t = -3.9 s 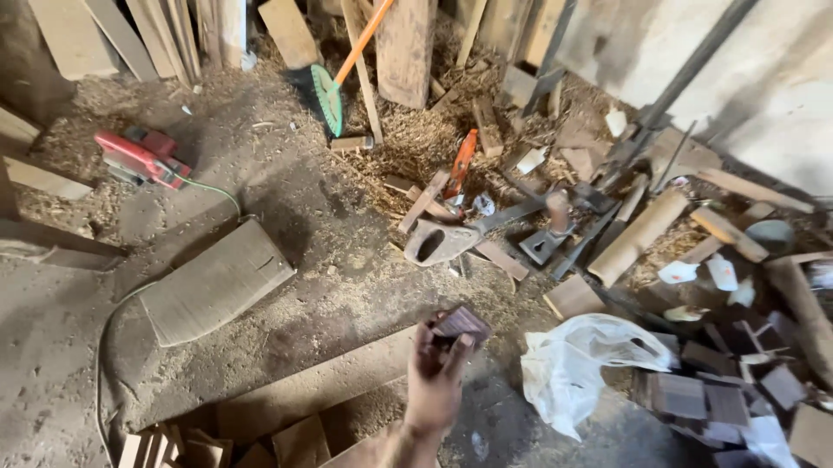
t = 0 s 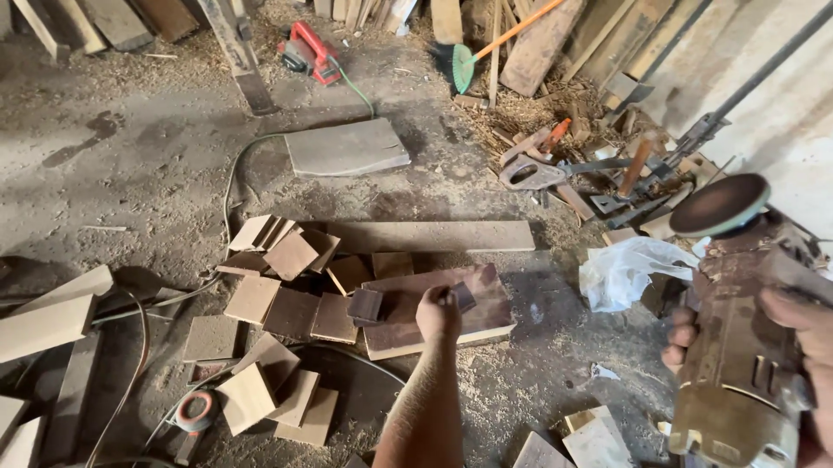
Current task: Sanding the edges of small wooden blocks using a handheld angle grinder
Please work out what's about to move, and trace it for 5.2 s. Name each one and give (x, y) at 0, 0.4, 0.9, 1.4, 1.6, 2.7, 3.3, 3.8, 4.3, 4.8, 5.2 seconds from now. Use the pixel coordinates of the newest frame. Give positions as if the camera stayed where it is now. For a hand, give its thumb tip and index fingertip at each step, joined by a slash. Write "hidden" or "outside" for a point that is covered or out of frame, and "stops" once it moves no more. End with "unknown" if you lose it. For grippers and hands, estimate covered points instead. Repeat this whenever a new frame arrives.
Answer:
angle grinder with sanding disc: hidden (634, 309) (498, 284) (482, 289) (477, 291) (475, 288) (465, 287) (498, 285) (512, 294) (516, 298) (505, 295)
left hand: (452, 294)/(447, 290) (451, 309)/(426, 294) (451, 307)/(396, 292) (451, 307)/(393, 293) (452, 307)/(394, 293) (459, 305)/(408, 291) (460, 310)/(407, 291) (456, 303)/(410, 281) (464, 294)/(439, 305) (463, 312)/(453, 300) (476, 332)/(462, 304)

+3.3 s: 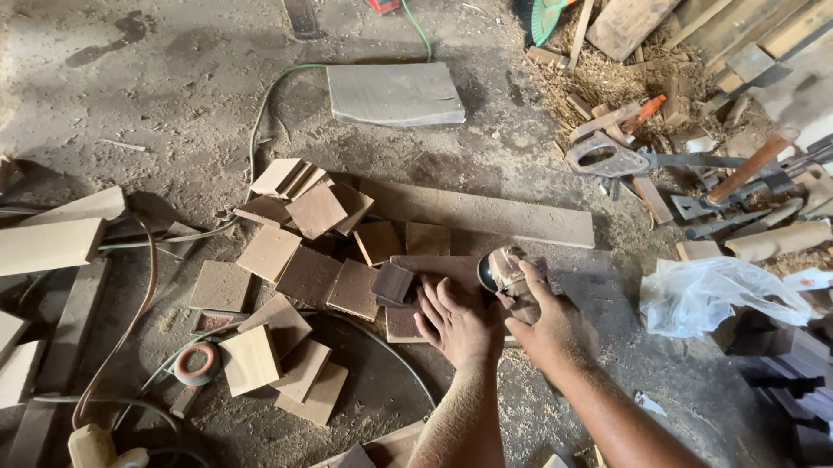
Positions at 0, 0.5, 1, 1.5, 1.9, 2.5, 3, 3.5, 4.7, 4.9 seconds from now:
angle grinder with sanding disc: (518, 294) (558, 299) (573, 313) (576, 318) (563, 311) (553, 309) (531, 304) (530, 304) (601, 316) (640, 323)
small dark wooden block: (484, 295) (496, 288) (499, 294) (507, 294) (511, 295) (507, 293) (503, 309) (505, 313) (512, 294) (517, 296)
left hand: (501, 311)/(445, 279) (499, 305)/(451, 269) (512, 298)/(479, 302) (506, 316)/(496, 299) (516, 341)/(506, 305) (517, 348)/(503, 305) (519, 351)/(508, 313) (518, 352)/(506, 315) (512, 325)/(508, 295) (508, 315)/(518, 287)
right hand: (505, 319)/(520, 264) (537, 325)/(564, 271) (546, 335)/(593, 280) (549, 338)/(598, 288) (539, 331)/(584, 282) (532, 331)/(568, 277) (517, 328)/(545, 271) (516, 330)/(542, 271) (573, 335)/(632, 281) (604, 334)/(683, 276)

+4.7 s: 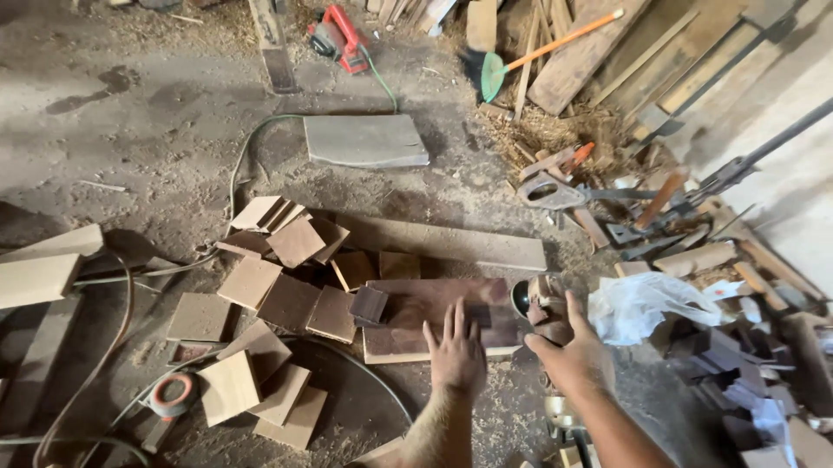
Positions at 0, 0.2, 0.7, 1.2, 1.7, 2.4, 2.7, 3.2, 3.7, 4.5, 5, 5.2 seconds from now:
angle grinder with sanding disc: (552, 325) (580, 323) (703, 345) (774, 400) (761, 394) (678, 336) (646, 317) (558, 309) (544, 324) (538, 318) (542, 318) (528, 321)
small dark wooden block: (476, 316) (481, 317) (495, 333) hidden hidden hidden hidden hidden hidden hidden hidden hidden
small dark wooden block: (368, 304) (368, 304) (368, 304) (368, 304) (354, 292) (458, 303) (483, 313) (490, 320) stops
left hand: (478, 344)/(473, 317) (475, 335)/(482, 309) (502, 342)/(484, 324) unknown
right hand: (530, 343)/(574, 293) (552, 333)/(610, 283) (688, 314)/(693, 301) (786, 416)/(730, 366) (825, 388)/(778, 380) (673, 351)/(669, 322) (618, 357)/(625, 331) (546, 343)/(571, 270) (539, 361)/(547, 298) (536, 356)/(542, 292) (537, 354)/(547, 288) (527, 357)/(532, 292)

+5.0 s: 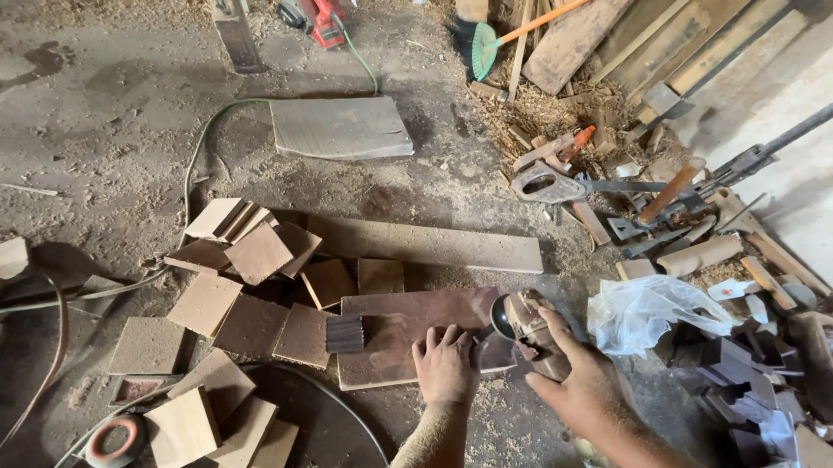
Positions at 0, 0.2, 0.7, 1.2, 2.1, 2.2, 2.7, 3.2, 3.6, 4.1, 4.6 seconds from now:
angle grinder with sanding disc: (539, 341) (523, 346) (568, 335) (563, 351) (534, 339) (531, 339) (536, 335) (578, 339) (569, 348) (531, 349) (534, 339)
right hand: (533, 382)/(544, 307) (521, 388)/(527, 312) (555, 375)/(578, 300) (554, 396)/(569, 319) (528, 382)/(537, 310) (526, 382)/(533, 310) (531, 375)/(541, 302) (566, 384)/(586, 309) (560, 393)/(578, 317) (529, 391)/(533, 316) (528, 382)/(532, 308)

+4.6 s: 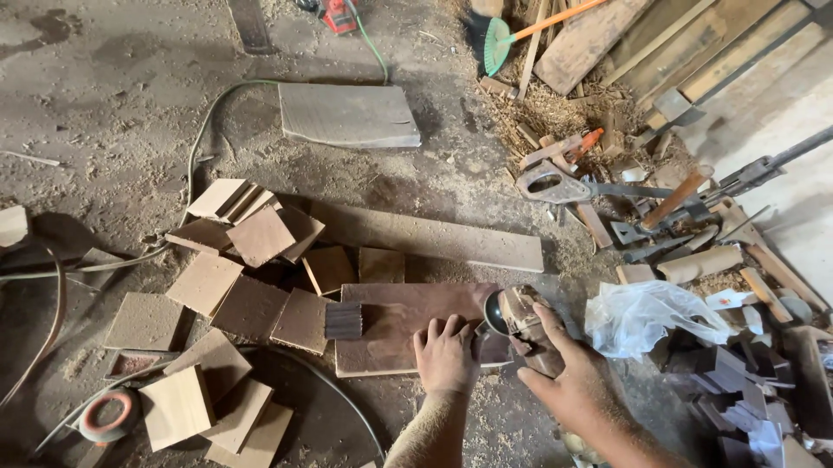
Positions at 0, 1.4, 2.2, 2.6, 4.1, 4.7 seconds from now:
angle grinder with sanding disc: (535, 337) (537, 339) (564, 342) (538, 345) (591, 356) (580, 351)
right hand: (527, 380)/(536, 306) (530, 378)/(544, 306) (552, 387)/(574, 312) (532, 388)/(542, 311) (571, 399)/(604, 320) (563, 394)/(595, 314)

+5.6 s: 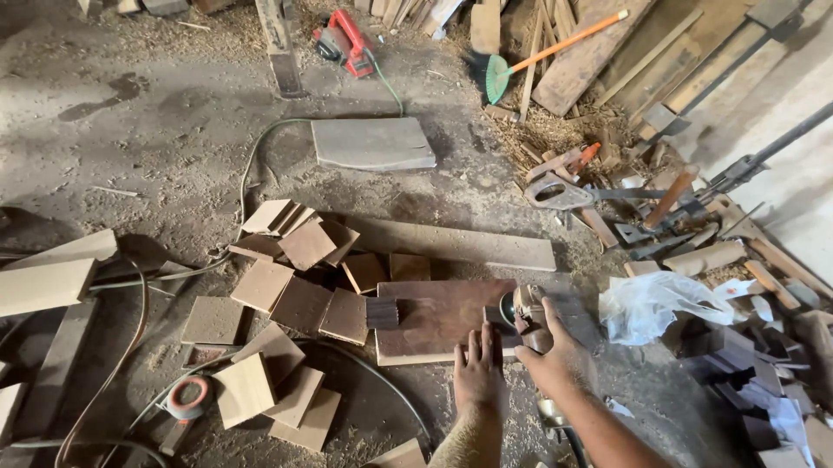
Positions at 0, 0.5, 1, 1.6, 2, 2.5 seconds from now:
angle grinder with sanding disc: (536, 328) (533, 325) (520, 324) (518, 323) (525, 327) (511, 327)
left hand: (489, 378)/(495, 329) (483, 381)/(491, 344) (492, 383)/(492, 342) (488, 384)/(490, 344) (488, 391)/(488, 351) (497, 382)/(491, 344)
right hand: (520, 350)/(552, 298) (517, 349)/(546, 297) (509, 348)/(531, 294) (508, 348)/(527, 293) (512, 351)/(537, 298) (503, 354)/(518, 296)

